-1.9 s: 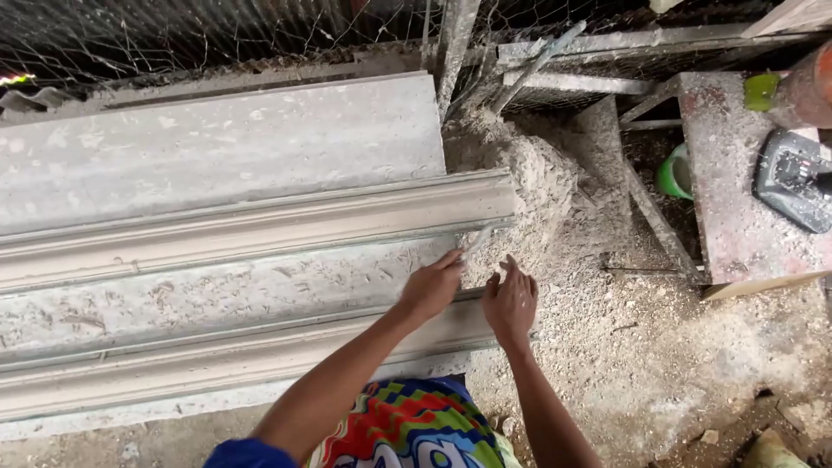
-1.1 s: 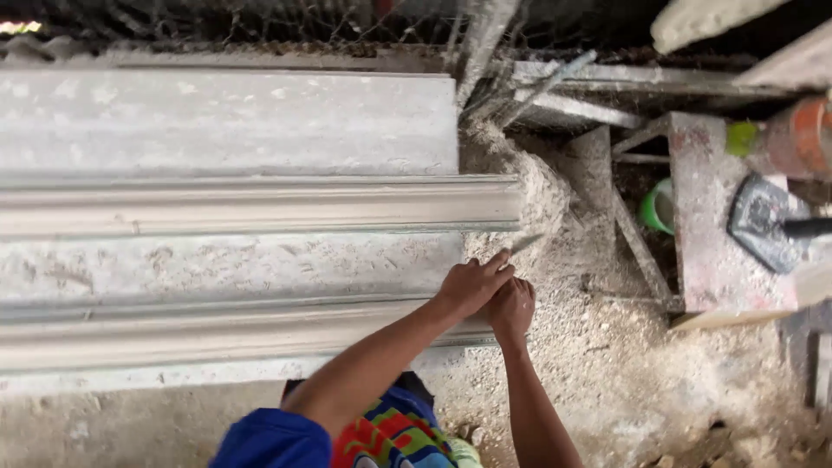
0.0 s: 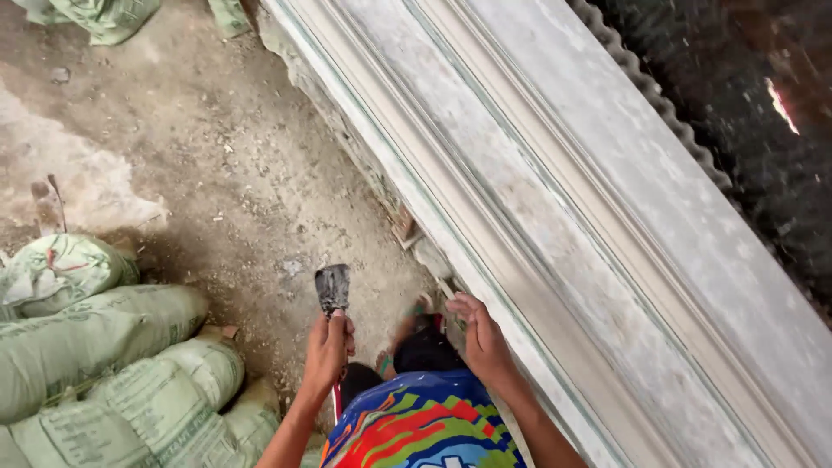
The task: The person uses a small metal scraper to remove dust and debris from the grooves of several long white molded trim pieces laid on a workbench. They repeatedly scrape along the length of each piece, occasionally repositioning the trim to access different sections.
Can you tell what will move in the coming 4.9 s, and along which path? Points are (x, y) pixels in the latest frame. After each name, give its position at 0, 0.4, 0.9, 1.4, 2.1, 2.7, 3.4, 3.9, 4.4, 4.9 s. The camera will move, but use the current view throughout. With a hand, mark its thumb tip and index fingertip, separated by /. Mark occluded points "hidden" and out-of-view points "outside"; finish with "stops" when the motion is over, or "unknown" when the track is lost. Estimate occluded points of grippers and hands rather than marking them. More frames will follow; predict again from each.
small metal scraper with purple handle: (334, 309) (324, 172) (344, 3) outside outside outside outside outside outside (526, 113)
long white molded trim piece: (591, 202) (591, 202) (591, 202) (464, 5) (457, 4) (503, 270) stops
left hand: (338, 312)/(349, 331) (324, 160)/(317, 188) outside/(326, 22) outside outside outside outside outside outside (519, 118)/(529, 117)
right hand: (470, 318)/(457, 296) (378, 157)/(382, 147) (340, 8)/(353, 7) outside outside outside outside (423, 36)/(450, 42) (447, 77)/(476, 97) (451, 98)/(480, 101)

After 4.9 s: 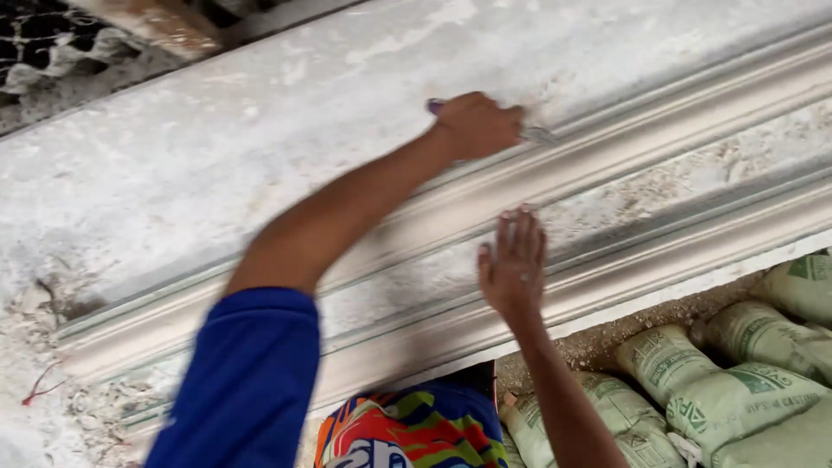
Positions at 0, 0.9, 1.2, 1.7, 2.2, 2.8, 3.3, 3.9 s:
small metal scraper with purple handle: (501, 124) (627, 79) outside outside outside outside outside outside
left hand: (506, 138)/(508, 121) (633, 96)/(620, 80) outside outside outside outside outside outside
right hand: (484, 245)/(504, 211) outside outside outside outside outside outside outside

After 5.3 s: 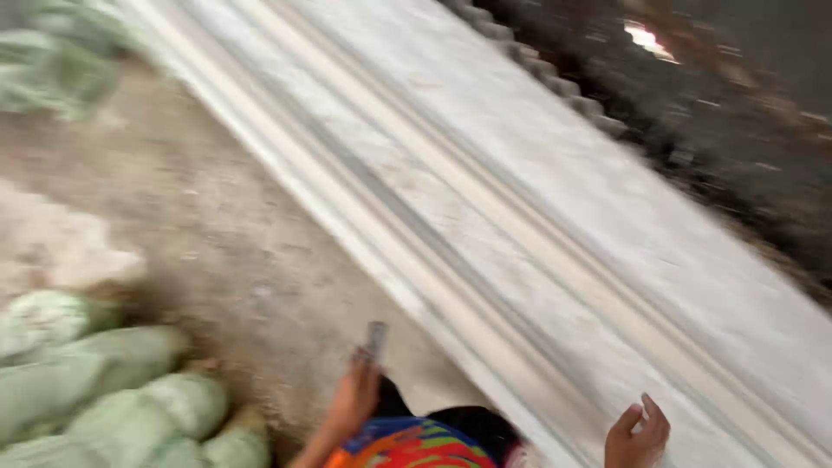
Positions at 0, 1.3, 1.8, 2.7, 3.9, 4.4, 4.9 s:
small metal scraper with purple handle: (370, 358) (161, 23) (165, 4) outside outside outside outside
left hand: (378, 374)/(374, 353) (132, 8)/(126, 1) (168, 15)/(167, 17) outside outside/(165, 2) outside outside
right hand: (642, 405)/(647, 394) (159, 31)/(169, 26) outside outside (213, 81)/(246, 112) (212, 83)/(244, 115) (210, 76)/(245, 116)

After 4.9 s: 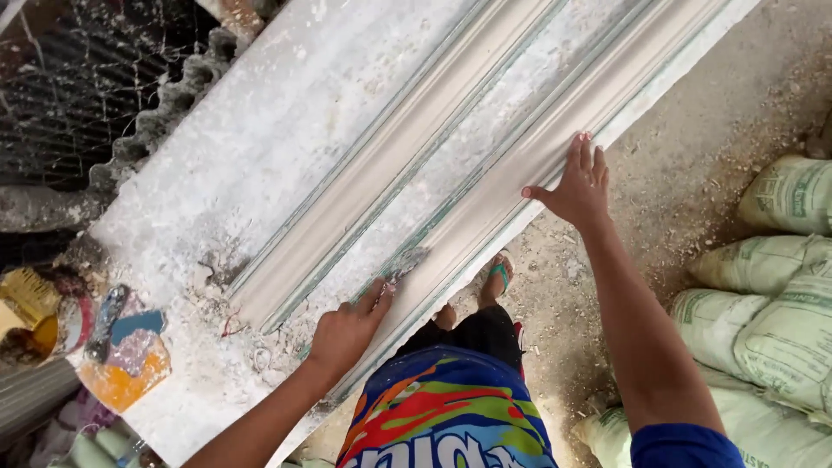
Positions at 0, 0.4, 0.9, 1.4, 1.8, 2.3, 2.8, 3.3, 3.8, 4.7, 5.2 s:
small metal scraper with purple handle: (389, 282) (505, 150) (539, 102) (474, 192) outside (515, 129) outside outside outside outside outside
left hand: (367, 315)/(387, 291) (505, 165)/(514, 159) (538, 109)/(529, 108) (451, 227)/(475, 201) (668, 1)/outside (521, 149)/(508, 139) outside outside outside outside outside
right hand: (518, 193)/(579, 138) (522, 193)/(581, 138) (522, 189)/(575, 139) (628, 81)/(692, 18) (627, 86)/(692, 20) (632, 79)/(693, 19) (634, 78)/(692, 20) (684, 54)/(686, 26) outside outside outside

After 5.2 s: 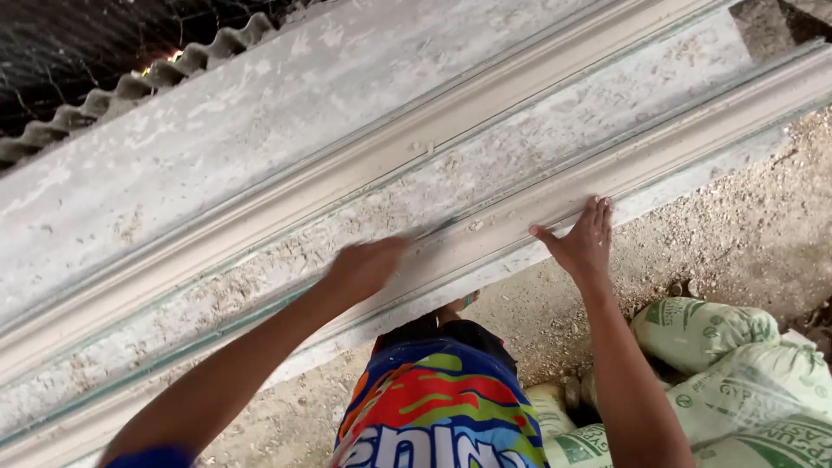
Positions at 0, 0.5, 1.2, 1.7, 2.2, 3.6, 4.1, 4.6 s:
small metal scraper with purple handle: (406, 243) (445, 216) (524, 178) (521, 199) (518, 195) (554, 171) (592, 152) (610, 147)
left hand: (396, 262)/(408, 248) (444, 222)/(445, 222) (522, 191)/(528, 179) (496, 220)/(525, 210) (503, 213)/(525, 205) (543, 183)/(564, 166) (561, 167)/(587, 158) (583, 165)/(614, 149)
right hand: (525, 231)/(595, 200) (526, 233)/(593, 201) (558, 236)/(591, 199) (640, 188)/(712, 152) (641, 181)/(709, 147) (641, 184)/(712, 147) (685, 179)/(711, 149) (808, 95)/outside

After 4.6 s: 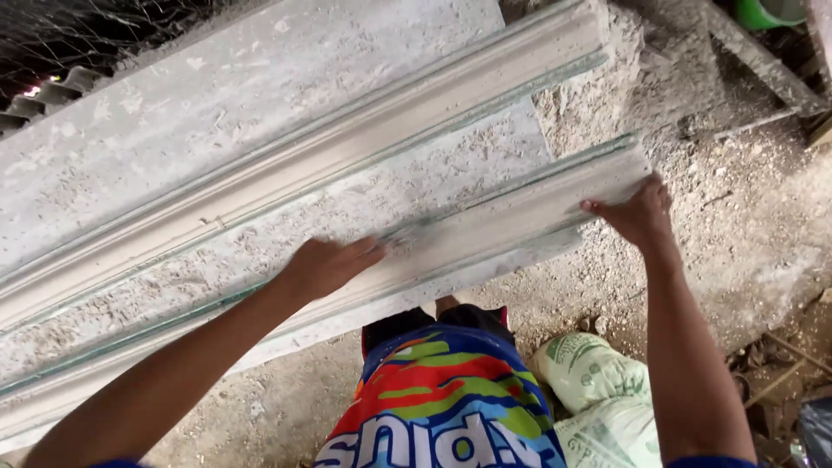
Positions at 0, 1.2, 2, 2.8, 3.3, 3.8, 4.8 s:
small metal scraper with purple handle: (380, 246) (530, 182) (572, 161) (532, 179) (539, 179) (287, 393) outside
left hand: (348, 263)/(380, 250) (523, 191)/(542, 185) (563, 178)/(573, 162) (522, 195)/(526, 172) (526, 194)/(531, 174) (303, 412)/(306, 387) outside
right hand: (580, 210)/(652, 176) (581, 211)/(651, 176) (584, 210)/(643, 173) (663, 163)/(630, 169) (666, 177)/(650, 179) unknown

